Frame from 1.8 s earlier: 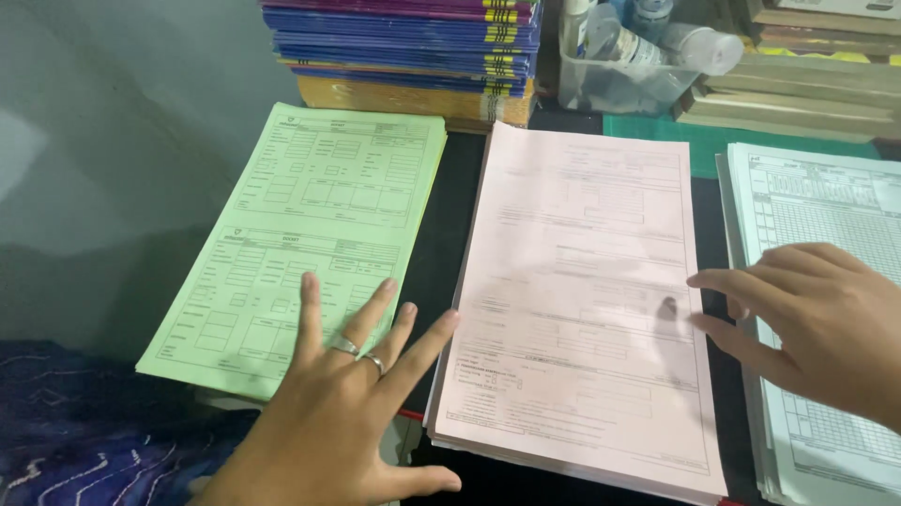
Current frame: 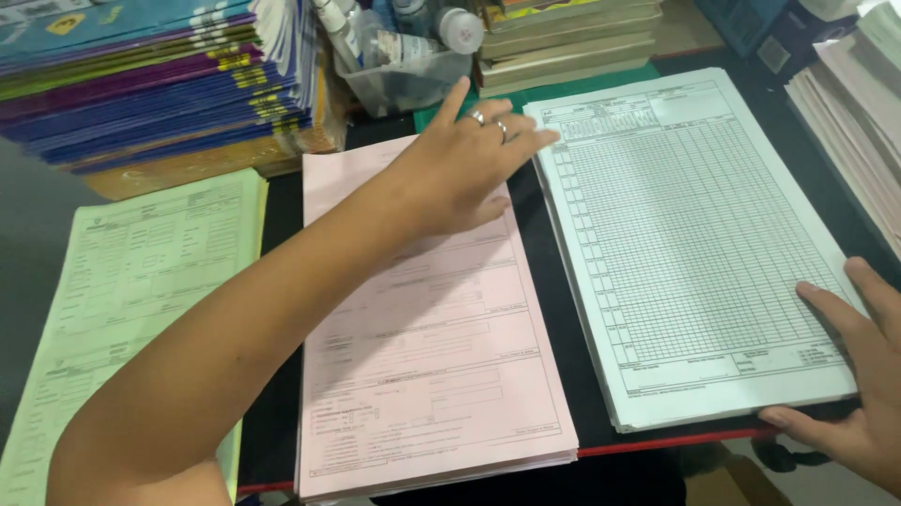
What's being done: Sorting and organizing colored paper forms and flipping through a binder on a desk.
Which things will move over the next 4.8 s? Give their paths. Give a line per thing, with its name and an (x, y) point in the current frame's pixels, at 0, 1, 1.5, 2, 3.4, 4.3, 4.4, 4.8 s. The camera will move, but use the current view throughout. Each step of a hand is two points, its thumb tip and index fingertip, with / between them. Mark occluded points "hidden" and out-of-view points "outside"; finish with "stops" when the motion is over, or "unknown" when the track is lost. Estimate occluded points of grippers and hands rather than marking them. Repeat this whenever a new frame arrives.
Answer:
white lined table form: hidden outside outside outside (717, 232) (705, 224) (705, 220) (702, 229)
left hand: (505, 208)/(553, 133) (869, 151)/outside outside outside (496, 152)/(569, 112) (519, 118)/(621, 65) (551, 90)/(616, 50) (588, 79)/(615, 39)
right hand: (771, 410)/(812, 283) (809, 448)/(892, 306) (799, 432)/(894, 318) (813, 389)/(887, 324) (793, 367)/(857, 287) (776, 353)/(826, 284) (781, 354)/(834, 288) (780, 351)/(842, 287)

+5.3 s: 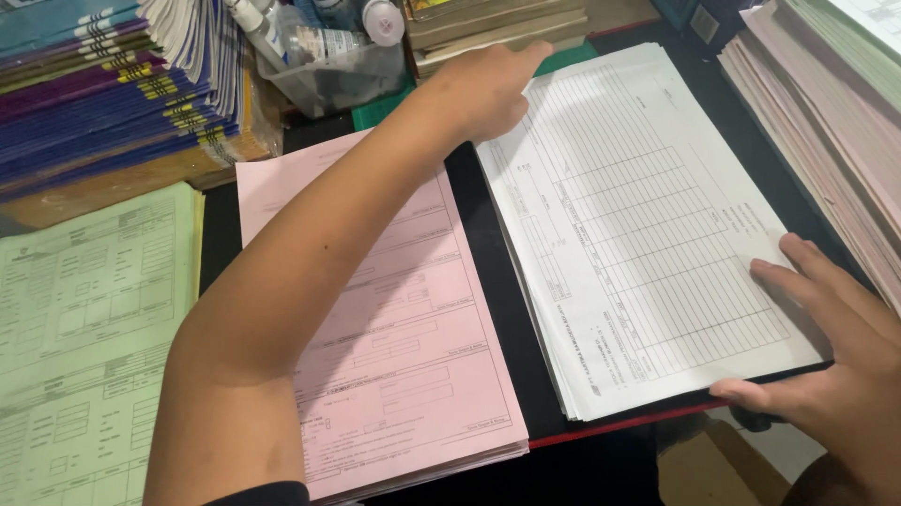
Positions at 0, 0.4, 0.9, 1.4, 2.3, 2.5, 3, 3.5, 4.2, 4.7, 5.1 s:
white lined table form: (645, 225) (641, 223) (646, 220) (644, 220) (614, 213) stops
left hand: (509, 92)/(547, 48) (528, 159)/(540, 49) (478, 194)/(546, 65) (481, 185)/(536, 66) outside/(234, 360) outside/(253, 376) outside/(251, 379) outside/(253, 381) outside/(257, 378) (288, 505)/(247, 366) (470, 339)/(516, 245)
right hand: (710, 391)/(763, 268) (710, 390)/(762, 257) (710, 387)/(764, 258) (712, 388)/(767, 257) (500, 481)/(466, 338) (489, 468)/(444, 343) (487, 465)/(447, 348) (495, 463)/(450, 348) (502, 460)/(457, 341) (532, 491)/(508, 350) (658, 383)/(690, 319)

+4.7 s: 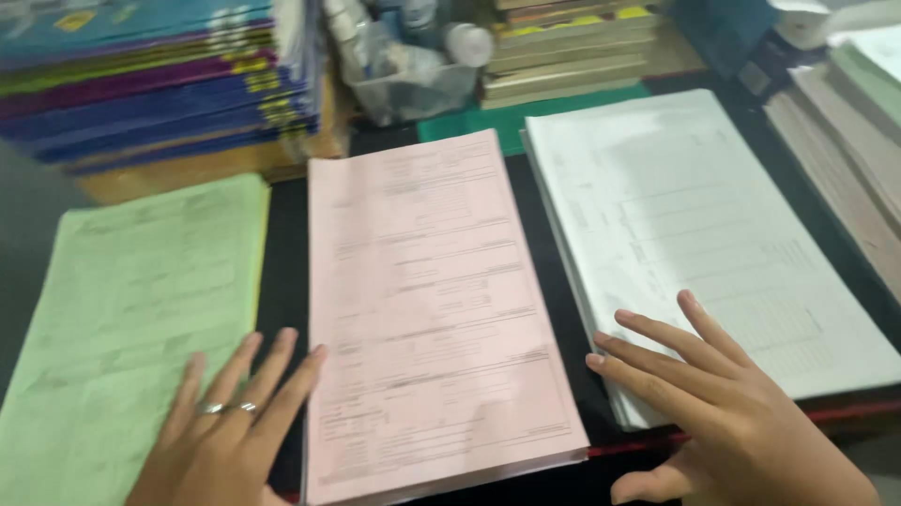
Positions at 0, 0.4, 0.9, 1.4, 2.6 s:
pale blue grid time sheet: (883, 51) (883, 51) (883, 51) outside (537, 320)
left hand: (340, 503)/(324, 356) (555, 343)/(616, 256) outside outside (302, 367)/(323, 389)
right hand: (609, 497)/(592, 356) (736, 399)/(765, 341) (768, 402)/(780, 351) (766, 402)/(776, 348) (676, 177)/(609, 170)

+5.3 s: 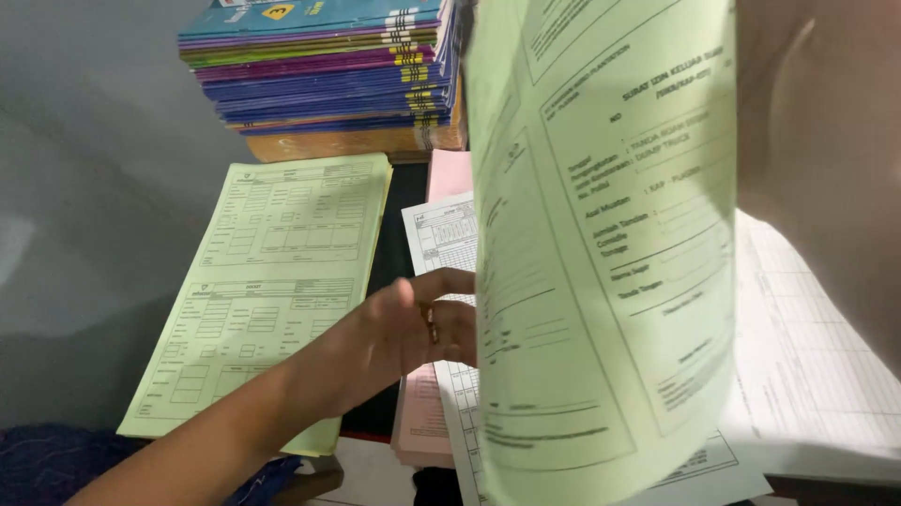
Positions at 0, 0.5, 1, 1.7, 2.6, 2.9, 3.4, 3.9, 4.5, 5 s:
green four-panel form: hidden (321, 227) (218, 290) (226, 290) (230, 287) (225, 286) (228, 285) (222, 285) (225, 290) (239, 307)
left hand: (403, 285)/(489, 292) (248, 347)/(257, 279) (120, 356)/(120, 305) (136, 345)/(127, 298) (175, 302)/(169, 257) (175, 301)/(175, 255) (169, 302)/(165, 255) (182, 310)/(170, 255) (180, 313)/(171, 257) (229, 289)/(186, 220)

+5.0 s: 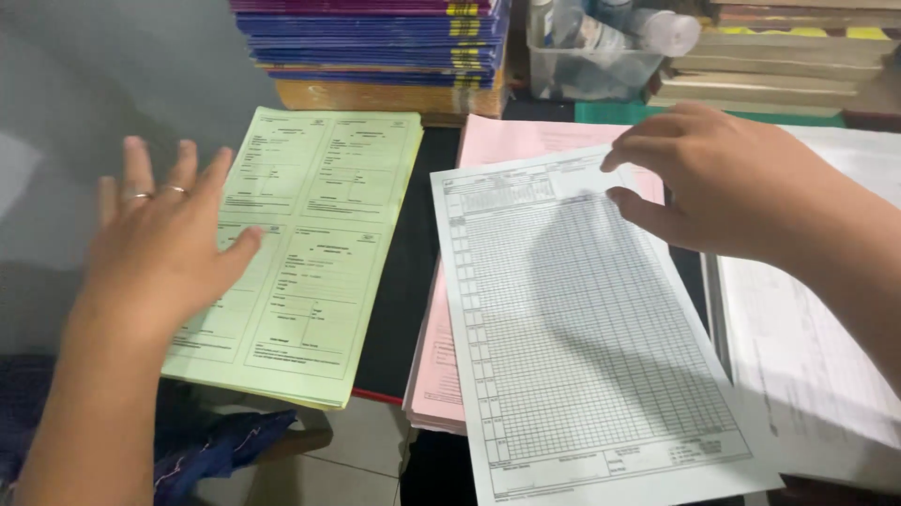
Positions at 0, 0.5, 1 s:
left hand: (263, 227)/(223, 151) (487, 200)/(457, 160) (442, 176)/(462, 141)
right hand: (618, 198)/(612, 173) (650, 238)/(648, 204) (634, 244)/(628, 192)

